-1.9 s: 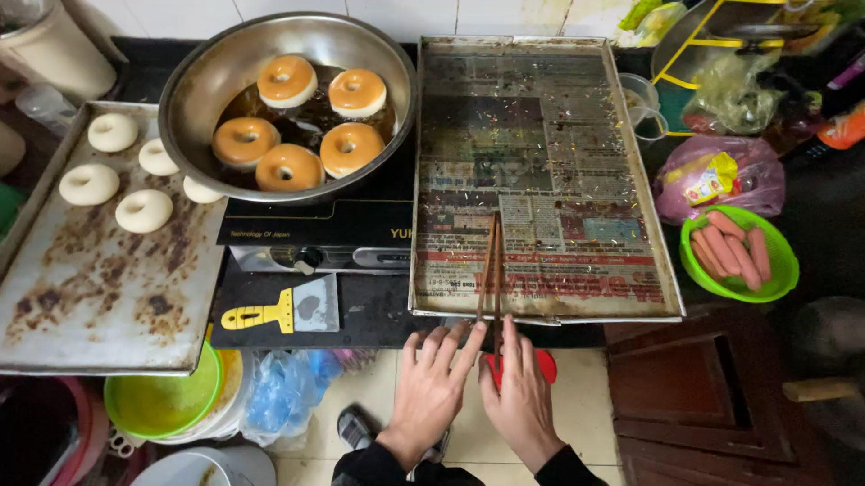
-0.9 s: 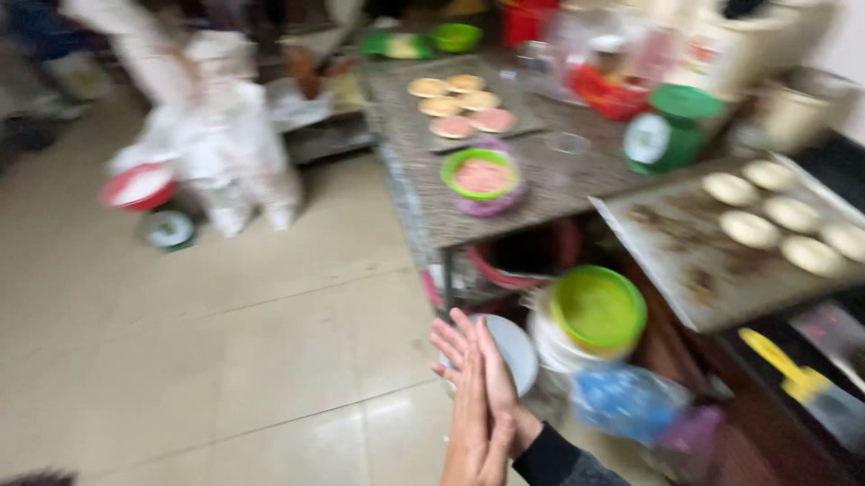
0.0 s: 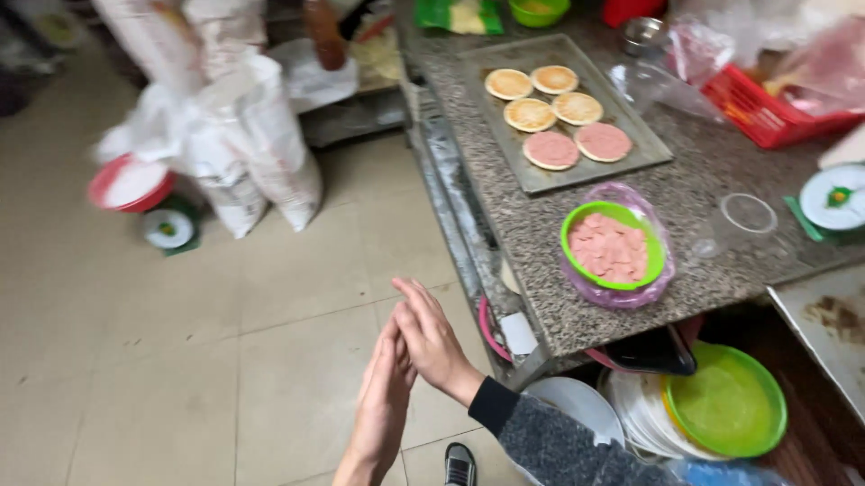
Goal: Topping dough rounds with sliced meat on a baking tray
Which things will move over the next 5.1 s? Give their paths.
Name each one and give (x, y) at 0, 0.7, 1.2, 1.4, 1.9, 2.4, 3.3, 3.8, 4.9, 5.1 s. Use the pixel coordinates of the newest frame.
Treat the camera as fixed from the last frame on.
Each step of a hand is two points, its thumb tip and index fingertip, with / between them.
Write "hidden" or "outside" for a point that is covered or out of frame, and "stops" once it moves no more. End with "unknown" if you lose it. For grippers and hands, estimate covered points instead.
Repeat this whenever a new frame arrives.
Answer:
handful of pink sausage slices: hidden hidden hidden hidden (616, 246) (618, 240) (538, 160) (535, 119) (573, 115) (582, 117)
left hand: (390, 341)/(403, 305) (457, 148)/(470, 159) (528, 141)/(538, 151) (532, 142)/(541, 152) (560, 143)/(569, 156) (567, 151)/(575, 165) (535, 137)/(537, 137) (533, 93)/(534, 95) (591, 73)/(588, 80) (597, 92)/(594, 98)
right hand: (402, 308)/(395, 283) (600, 258)/(621, 263) (622, 236)/(626, 245) (605, 226)/(644, 235) (617, 239)/(626, 242) (634, 239)/(630, 242) (541, 153)/(544, 155) (539, 113)/(535, 122) (583, 111)/(581, 116) (590, 114)/(590, 119)

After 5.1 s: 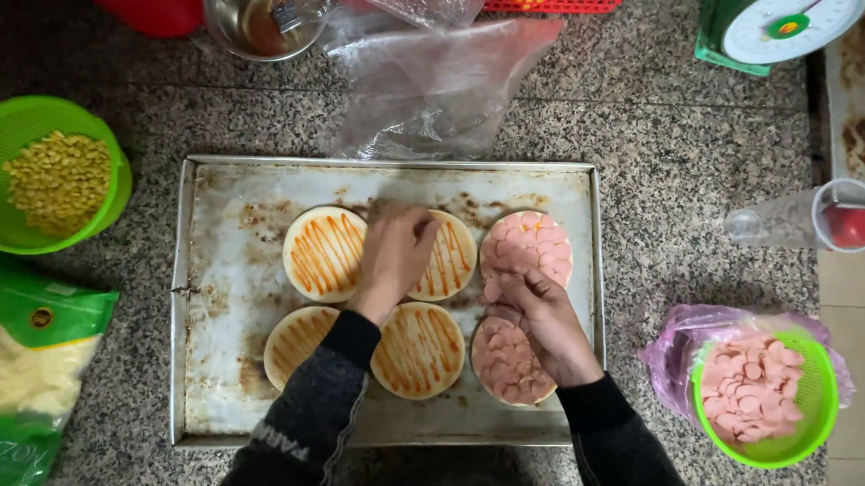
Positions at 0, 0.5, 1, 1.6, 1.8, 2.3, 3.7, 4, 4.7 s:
handful of pink sausage slices: (496, 289) (491, 287) (485, 286) (481, 293) (477, 295) (482, 292) (471, 299) (470, 305) (481, 301)
left hand: (434, 222)/(432, 222) (435, 218)/(422, 224) (438, 228)/(438, 223) (468, 291)/(469, 281) (462, 298)/(462, 292) (425, 241)/(419, 246) (465, 296)/(457, 292) (427, 280)/(426, 283) (432, 249)/(421, 254)
right hand: (502, 276)/(496, 269) (498, 277)/(493, 269) (491, 276)/(481, 265) (478, 279)/(473, 266) (472, 288)/(472, 272) (492, 277)/(488, 268) (480, 283)/(468, 276) (473, 293)/(465, 280) (482, 299)/(479, 281)

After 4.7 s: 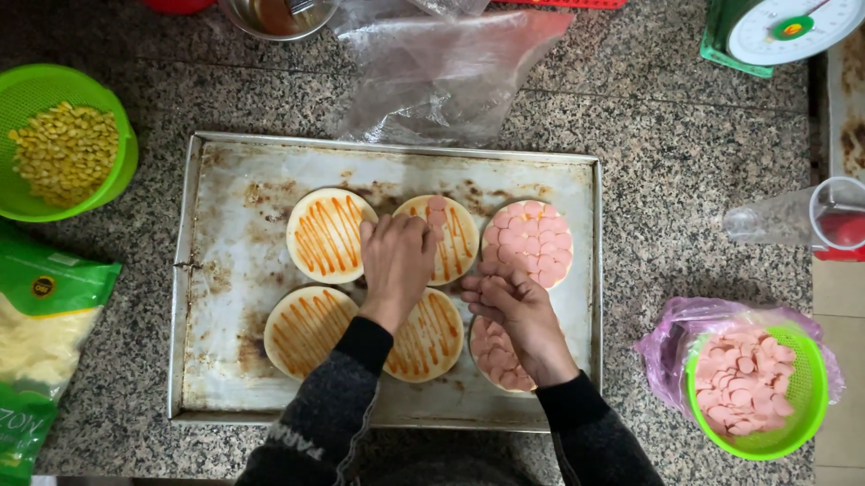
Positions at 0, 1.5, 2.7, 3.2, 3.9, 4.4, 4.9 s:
handful of pink sausage slices: (481, 288) (485, 346) (577, 384) (575, 346) (577, 332) (585, 323) (545, 355)
left hand: (435, 235)/(423, 240) (476, 353)/(474, 346) (496, 349)/(489, 352) (525, 248)/(522, 246) (536, 214)/(529, 214) (552, 245)/(545, 244) (561, 370)/(563, 358)
right hand: (483, 285)/(480, 268) (484, 337)/(475, 318) (585, 392)/(569, 367) (582, 341)/(569, 322) (587, 317)/(571, 316) (598, 313)/(577, 297) (552, 352)/(539, 325)

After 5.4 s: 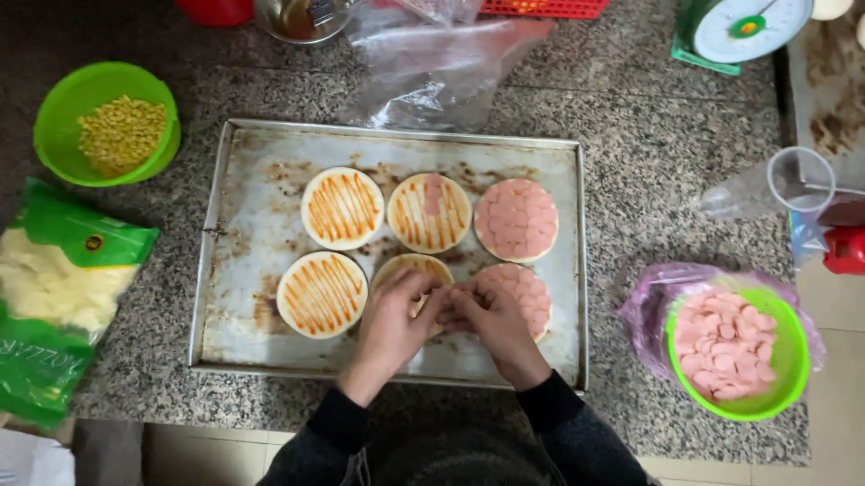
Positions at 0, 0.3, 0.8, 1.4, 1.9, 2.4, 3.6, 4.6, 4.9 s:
handful of pink sausage slices: (457, 302) (448, 290) (466, 267) (468, 268) (460, 278) (458, 287) (470, 278) stops
left hand: (447, 289)/(442, 287) (431, 283)/(431, 282) (435, 215)/(429, 217) (428, 215)/(416, 223) (453, 262)/(444, 260) (448, 280)/(442, 281) (431, 227)/(422, 230) (455, 278)/(451, 273) (412, 245)/(405, 250)
right hand: (447, 292)/(444, 293) (440, 285)/(439, 281) (469, 264)/(459, 248) (469, 257)/(462, 258) (456, 273)/(452, 264) (461, 273)/(451, 274) (473, 268)/(468, 264) (462, 281)/(465, 263) (463, 278)/(464, 263)

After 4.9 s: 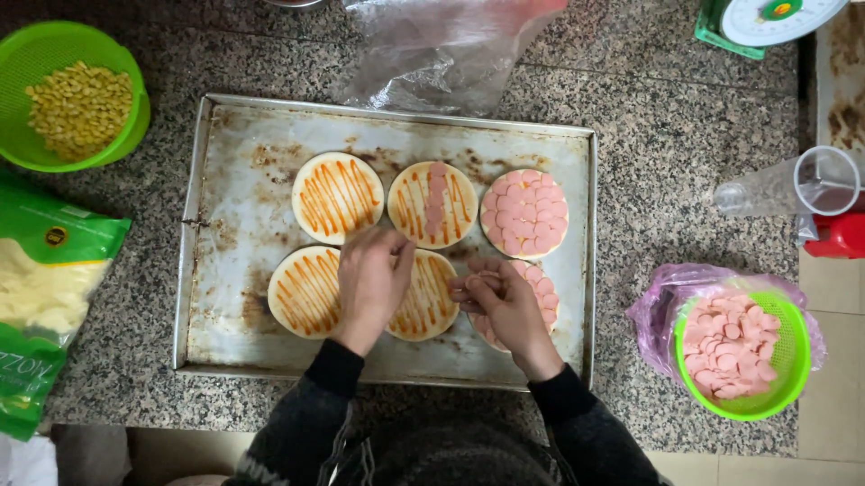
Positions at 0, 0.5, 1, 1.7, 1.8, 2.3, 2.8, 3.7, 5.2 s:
handful of pink sausage slices: (476, 286) (479, 282) (477, 279) (477, 248) (479, 244) (483, 243) (478, 245) (460, 243) (468, 238)
left hand: (415, 246)/(407, 250) (434, 242)/(421, 247) (443, 243)/(431, 249) (403, 196)/(399, 201) (400, 178)/(396, 180) (418, 166)/(412, 166) (416, 161)/(405, 165) (450, 227)/(440, 229) (414, 171)/(401, 176)
right hand: (469, 280)/(470, 263) (476, 282)/(476, 262) (475, 276)/(472, 263) (470, 254)/(467, 229) (475, 249)/(471, 227) (482, 242)/(479, 229) (480, 239)/(476, 233) (460, 237)/(452, 236) (472, 235)/(464, 235)

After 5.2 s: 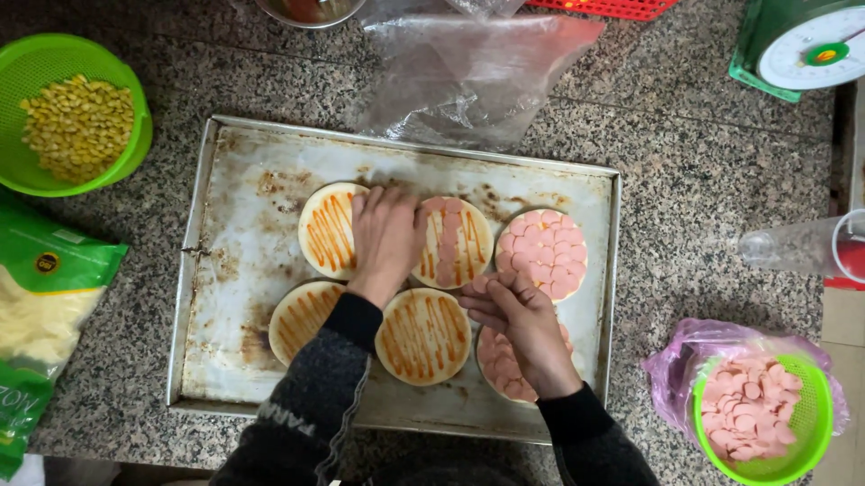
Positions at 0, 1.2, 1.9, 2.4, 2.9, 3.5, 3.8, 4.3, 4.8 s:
handful of pink sausage slices: (485, 286) (476, 290) (475, 290) (477, 291) (470, 289) (477, 289) (478, 291) (481, 293) (520, 343)
left hand: (431, 211)/(418, 215) (417, 230)/(423, 220) (418, 226)/(427, 212) (417, 203)/(419, 203) (463, 272)/(453, 269) (419, 216)/(409, 222) (416, 213)/(401, 221) (418, 227)/(416, 227) (453, 297)/(451, 287)
right hand: (490, 284)/(481, 282) (485, 287)/(473, 286) (486, 288)/(474, 286) (488, 288)/(476, 287) (480, 281)/(469, 276) (490, 283)/(476, 277) (489, 284)/(476, 280) (493, 288)/(479, 284) (534, 336)/(519, 323)

